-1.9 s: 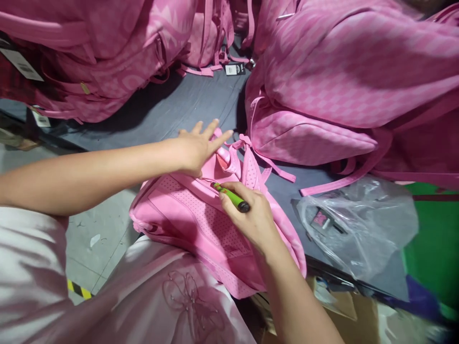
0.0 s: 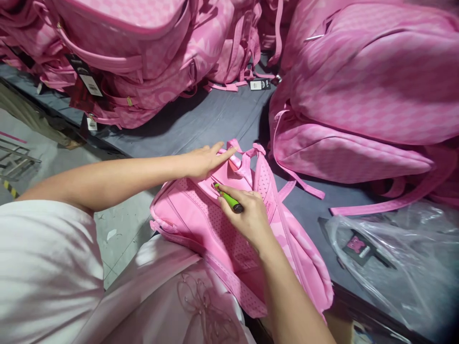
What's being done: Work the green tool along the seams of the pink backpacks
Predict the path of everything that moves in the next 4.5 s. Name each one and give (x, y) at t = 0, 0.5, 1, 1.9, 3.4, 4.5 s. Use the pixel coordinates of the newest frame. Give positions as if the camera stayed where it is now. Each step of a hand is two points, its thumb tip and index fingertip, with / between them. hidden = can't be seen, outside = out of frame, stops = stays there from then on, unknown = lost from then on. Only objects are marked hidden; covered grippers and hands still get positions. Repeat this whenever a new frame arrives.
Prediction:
green pen-shaped tool with black cap: (229, 199) (220, 191) (215, 187) (216, 188) (217, 185) (369, 298)
pink checkered backpack: (240, 234) (238, 233) (234, 229) (228, 226) (226, 218) (218, 212)
small black card with pink logo: (359, 248) (359, 248) (359, 248) (359, 248) (359, 248) (372, 259)
left hand: (208, 172)/(235, 150) (200, 172)/(231, 145) (200, 173)/(231, 147) (203, 173)/(232, 148) (204, 171)/(230, 148) (204, 165)/(224, 145)
right hand: (219, 196)/(215, 186) (212, 190)/(210, 181) (209, 185)/(208, 178) (210, 183)/(209, 177) (209, 183)/(205, 179) (375, 257)/(365, 261)

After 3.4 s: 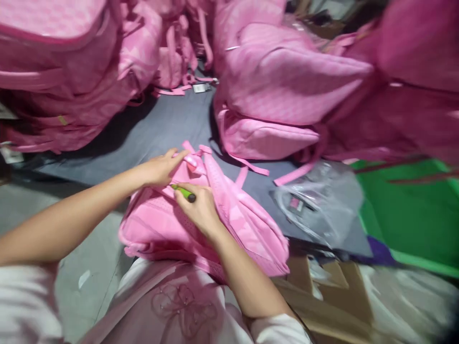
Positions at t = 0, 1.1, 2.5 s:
green pen-shaped tool with black cap: (184, 192) (310, 241) hidden
pink checkered backpack: (201, 220) (185, 210) (200, 224)
small black card with pink logo: (296, 204) (308, 213) hidden
left hand: (170, 180)/(188, 153) (169, 173)/(183, 150) (162, 197)/(154, 164)
right hand: (177, 193)/(172, 189) (306, 210)/(302, 215) unknown

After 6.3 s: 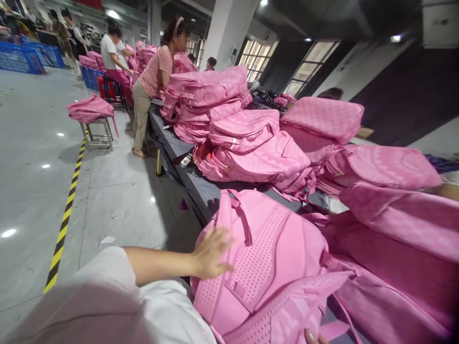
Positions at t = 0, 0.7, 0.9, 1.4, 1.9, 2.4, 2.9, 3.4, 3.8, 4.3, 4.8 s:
pink checkered backpack: (265, 263) (290, 285) (296, 290) (302, 292) (315, 318) (310, 289) (303, 272) (303, 270) (304, 270) (310, 296) (334, 307)

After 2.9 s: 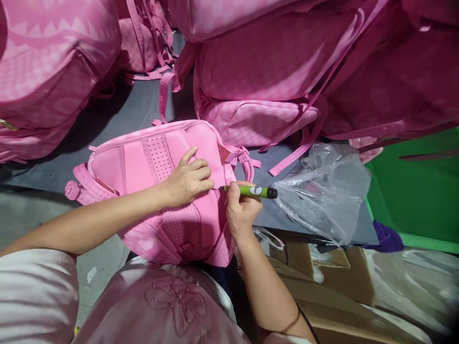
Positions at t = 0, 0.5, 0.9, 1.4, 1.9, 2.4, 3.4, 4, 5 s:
green pen-shaped tool with black cap: (251, 191) (247, 190) (247, 183) (238, 201) (228, 225) (213, 258) (222, 204) (220, 201) (212, 199)
pink checkered backpack: (164, 191) (162, 189) (163, 188) (189, 202) (170, 235) (196, 250) (194, 222) stops
left hand: (212, 185)/(206, 184) (211, 183)/(205, 184) (212, 185)/(207, 184) (199, 179)/(207, 169) (201, 227)/(196, 210) (196, 183)/(214, 144) (199, 178)/(218, 145) (197, 175)/(216, 147) (191, 173)/(207, 145)

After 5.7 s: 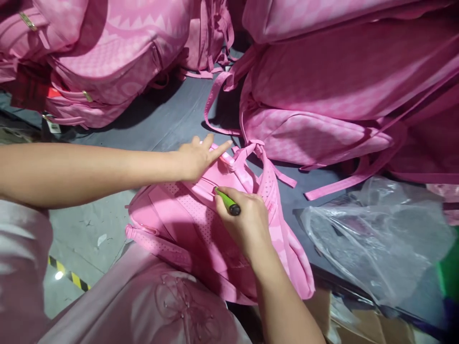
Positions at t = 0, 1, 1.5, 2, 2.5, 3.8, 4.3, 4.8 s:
green pen-shaped tool with black cap: (228, 201) (212, 197) (207, 192) (202, 190) (199, 187) hidden hidden (241, 180)
pink checkered backpack: (219, 225) (224, 233) (224, 228) (219, 226) (219, 228) (204, 198) (198, 198) (171, 244)
left hand: (194, 178)/(228, 143) (190, 171)/(226, 146) (185, 168)/(220, 139) (184, 170)/(220, 140) (183, 171)/(220, 142) (190, 170)/(222, 143) (192, 171)/(223, 143) (214, 200)/(225, 187)
right hand: (217, 196)/(213, 190) (203, 194)/(199, 185) (198, 187)/(195, 179) (194, 182)/(193, 176) (193, 184)/(192, 176) unknown

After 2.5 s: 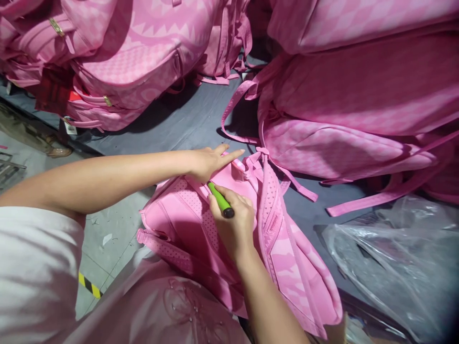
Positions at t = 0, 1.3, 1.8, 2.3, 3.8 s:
green pen-shaped tool with black cap: (221, 200) hidden hidden (312, 217) hidden
pink checkered backpack: (240, 244) (222, 210) (216, 209) (200, 267) (220, 237)
left hand: (202, 181)/(243, 152) (209, 180)/(244, 153) (211, 181)/(246, 153) (258, 227)/(268, 211) (198, 201)/(200, 191)

